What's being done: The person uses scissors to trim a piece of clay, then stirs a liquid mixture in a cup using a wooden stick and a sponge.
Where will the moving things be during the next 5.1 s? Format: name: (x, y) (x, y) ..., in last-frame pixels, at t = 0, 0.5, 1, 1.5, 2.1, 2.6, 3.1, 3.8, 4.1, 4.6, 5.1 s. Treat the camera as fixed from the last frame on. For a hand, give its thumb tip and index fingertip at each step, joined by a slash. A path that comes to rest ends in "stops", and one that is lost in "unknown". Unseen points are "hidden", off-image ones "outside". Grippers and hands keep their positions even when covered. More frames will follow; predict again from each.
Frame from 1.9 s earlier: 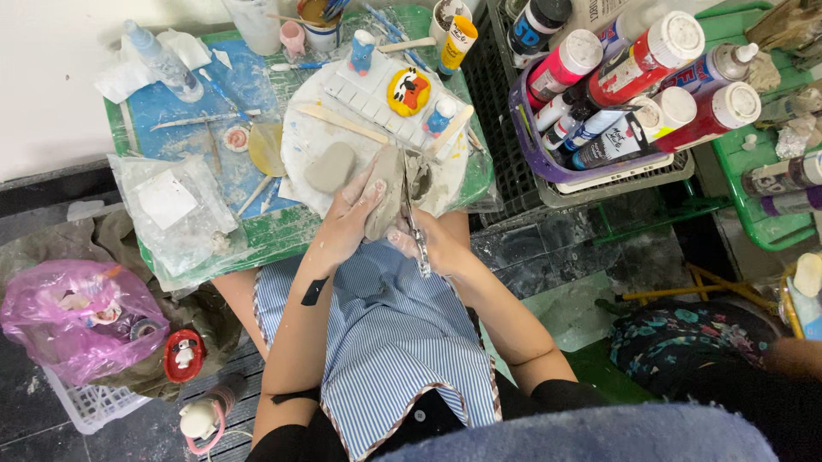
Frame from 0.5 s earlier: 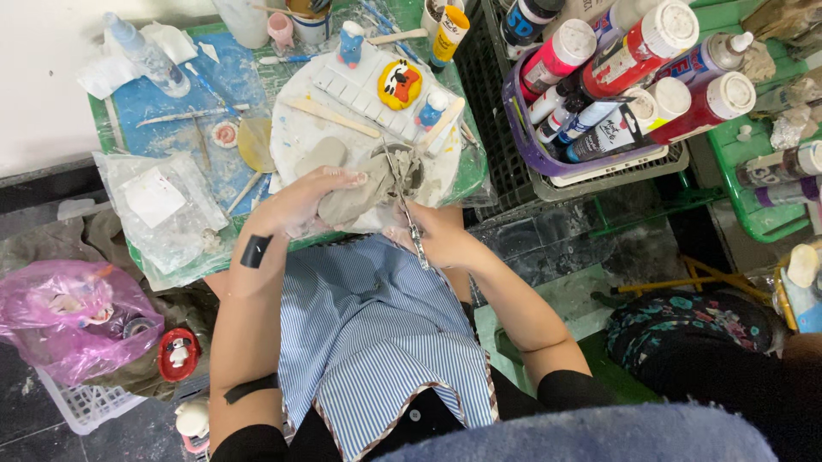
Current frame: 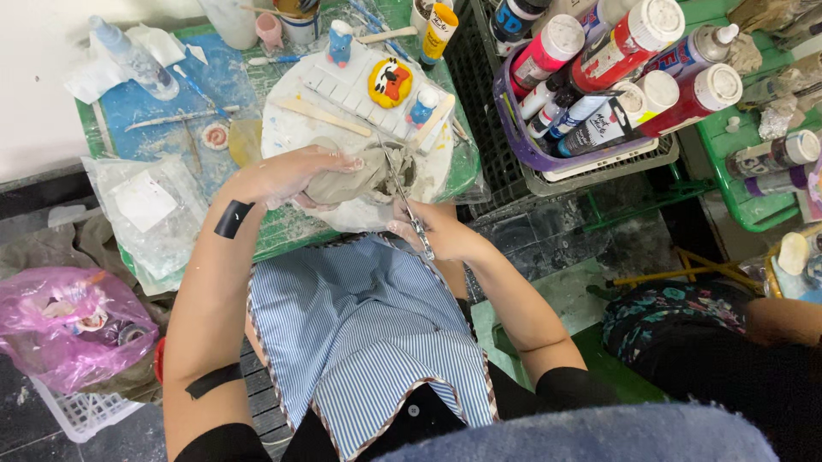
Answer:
gray oblong lump of clay: (347, 180) (331, 192) (373, 206) (341, 203) (368, 201) (362, 195) (361, 204) (355, 179) (361, 177) (335, 182) (344, 188)
metal scissors: (408, 208) (400, 214) (394, 231) (391, 225) (413, 235) (411, 229) (413, 232) (404, 217) (411, 214) (407, 209) (401, 211)
left hand: (353, 163)/(361, 177) (335, 207)/(329, 171) (351, 205)/(373, 197) (328, 203)/(323, 176) (373, 227)/(354, 179) (361, 225)/(353, 174) (361, 233)/(357, 182) (350, 202)/(352, 155) (351, 201)/(353, 155) (341, 206)/(314, 166) (345, 205)/(337, 173)
right hand: (392, 228)/(409, 227) (413, 224)/(397, 239) (417, 224)/(386, 242) (401, 242)/(379, 248) (391, 279)/(390, 242) (425, 263)/(393, 249) (416, 278)/(398, 254) (394, 239)/(397, 243) (399, 237)/(405, 242) (410, 230)/(403, 238) (420, 225)/(400, 241)

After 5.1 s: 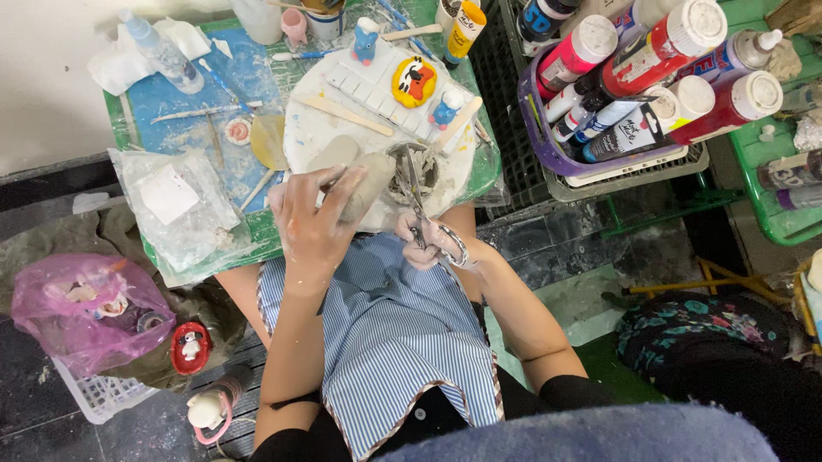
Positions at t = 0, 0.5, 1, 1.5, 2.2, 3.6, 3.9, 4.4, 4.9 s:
gray oblong lump of clay: (363, 185) (374, 184) (339, 178) (377, 190) (368, 184) (377, 192) (373, 186) (370, 174) (357, 169)
metal scissors: (420, 210) (419, 209) (425, 214) (432, 225) (423, 219) (434, 224) (428, 217) (426, 210) (432, 209)
left hand: (363, 202)/(357, 170) (371, 203)/(372, 173) (359, 197)/(322, 165) (392, 207)/(364, 170) (381, 198)/(353, 165) (386, 215)/(366, 167) (385, 207)/(364, 162) (381, 186)/(360, 153) (346, 164)/(344, 151)
right hand: (440, 226)/(416, 240) (435, 224)/(409, 241) (422, 245)/(411, 238) (415, 263)/(418, 232) (413, 253)/(415, 239) (432, 268)/(428, 240) (414, 248)/(428, 238) (417, 243)/(429, 237) (429, 226)/(432, 237)

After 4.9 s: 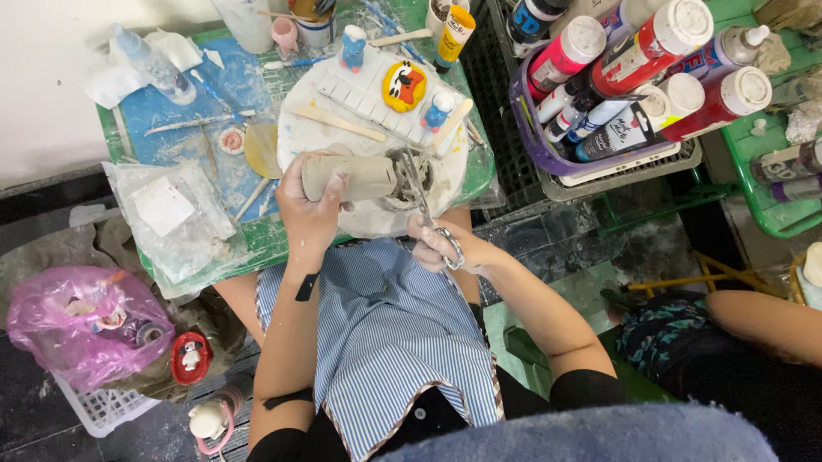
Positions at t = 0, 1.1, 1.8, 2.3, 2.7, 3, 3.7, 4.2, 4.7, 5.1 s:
gray oblong lump of clay: (349, 177) (384, 194) (369, 184) (363, 182) (365, 191) (358, 184) (373, 193) (365, 185) (206, 210) (140, 237)
left hand: (338, 173)/(335, 160) (375, 189)/(370, 175) (368, 180)/(355, 167) (346, 174)/(351, 167) (352, 180)/(360, 177) (350, 177)/(344, 167) (380, 197)/(354, 172) (359, 182)/(349, 164) (222, 215)/(195, 200) (177, 235)/(136, 235)
right hand: (423, 231)/(426, 242) (439, 253)/(403, 222) (415, 242)/(421, 246) (415, 244)/(420, 248) (434, 232)/(421, 245) (430, 239)/(413, 251) (409, 250)/(412, 247) (412, 246)/(418, 252) (458, 206)/(418, 240) (456, 224)/(417, 252)

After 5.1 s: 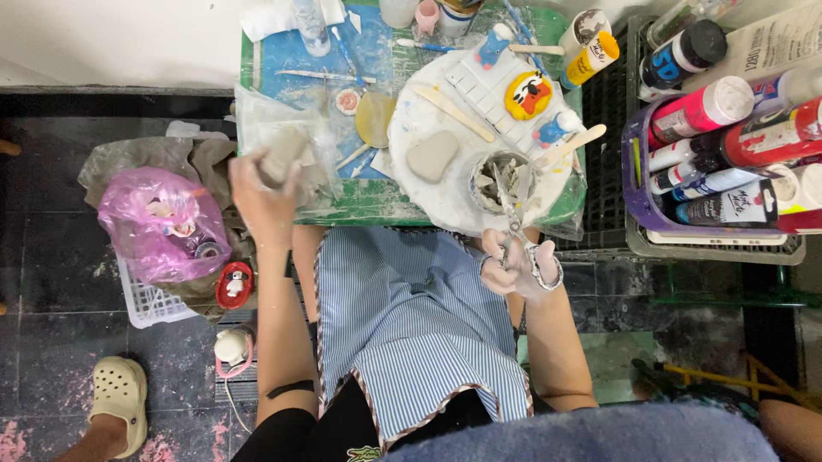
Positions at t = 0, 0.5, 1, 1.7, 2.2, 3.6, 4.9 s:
gray oblong lump of clay: (283, 154) (263, 129) (257, 94) (277, 109) (283, 116) (276, 114) (276, 114)
metal scissors: (514, 225) (516, 225) (517, 226) (517, 225) (518, 223) (518, 233) (482, 227)
left hand: (292, 164)/(261, 151) (263, 129)/(239, 127) (240, 77)/(232, 90) (252, 88)/(255, 103) (273, 100)/(252, 105) (513, 239)/(527, 183) (483, 216)/(477, 173)
right hand: (560, 245)/(503, 258) (560, 247)/(505, 259) (560, 249)/(505, 260) (555, 249)/(501, 258) (557, 242)/(502, 255) (541, 250)/(484, 249) (459, 246)/(479, 202)

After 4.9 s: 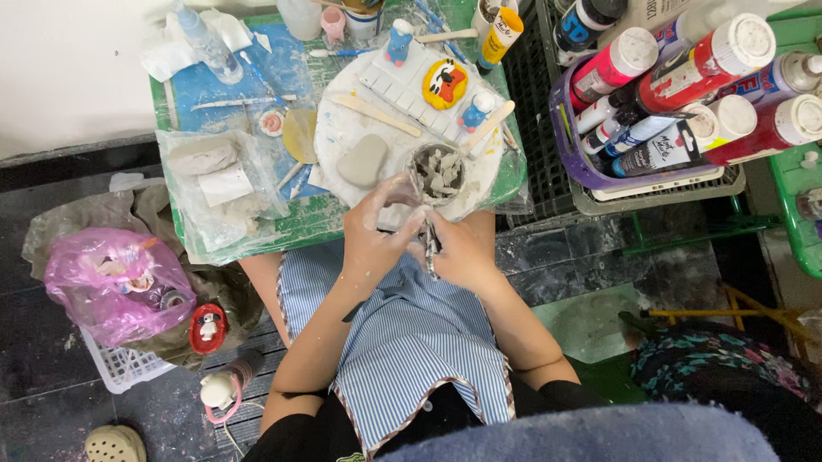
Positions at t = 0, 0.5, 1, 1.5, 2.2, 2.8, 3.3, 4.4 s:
gray oblong lump of clay: (200, 155) (200, 155) (200, 155) (200, 155) (200, 155) (200, 155) (200, 155) (207, 113)
metal scissors: (426, 225) (411, 215) (418, 226) (459, 254) (452, 251) (310, 222) (258, 176) hidden
clear plastic bag with white label: (227, 193) (227, 193) (227, 193) (227, 193) (227, 193) (227, 193) (227, 193) (203, 177)
left hand: (421, 215)/(406, 174) (412, 194)/(398, 159) (393, 133)/(381, 115) (446, 188)/(437, 168) (405, 178)/(404, 148) (214, 260)/(189, 251) (230, 259)/(194, 227) (145, 173)/(136, 166)
right hand: (409, 248)/(418, 201) (405, 249)/(425, 195) (415, 258)/(427, 211) (462, 284)/(465, 245) (458, 291)/(458, 253) (329, 242)/(347, 213) (294, 192)/(295, 186) (204, 120)/(207, 103)

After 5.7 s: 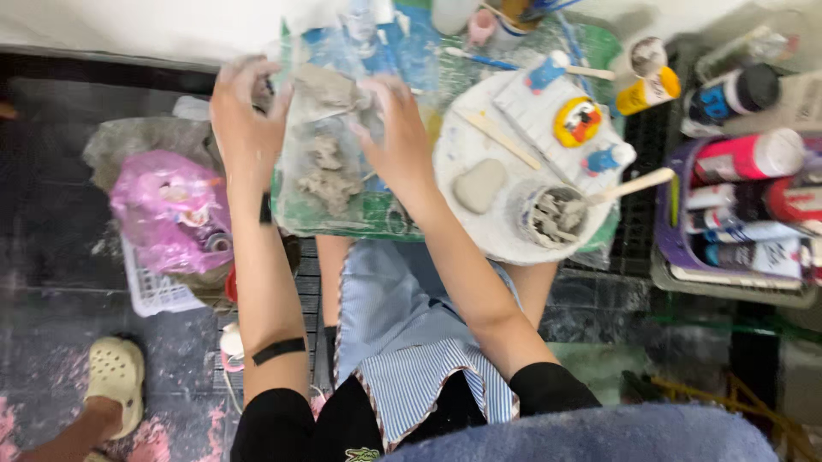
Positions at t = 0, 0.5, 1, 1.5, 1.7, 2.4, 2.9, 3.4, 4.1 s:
gray oblong lump of clay: (322, 90) (339, 98) stops
wooden stirring stick: (629, 186) (629, 186) (619, 226) (598, 247) (610, 243) (602, 247) (580, 259) (580, 281) (593, 246)
cup of clay scraps: (555, 214) (555, 214) (545, 224) (541, 228) (537, 230) (537, 226) (536, 225) (534, 228) (530, 228)
left hand: (289, 89)/(275, 71) (551, 279)/(528, 202) (555, 269)/(527, 190) (544, 272)/(532, 190) (540, 274)/(530, 190) (540, 274)/(529, 190) (537, 272)/(531, 194) (533, 280)/(531, 198) (526, 275)/(533, 201)
right hand: (354, 127)/(365, 85) (683, 208)/(673, 181) (654, 224)/(625, 229) (646, 258)/(616, 262) (674, 266)/(639, 259) (678, 280)/(638, 268) (609, 276)/(584, 268) (622, 329)/(595, 306) (642, 250)/(623, 251)

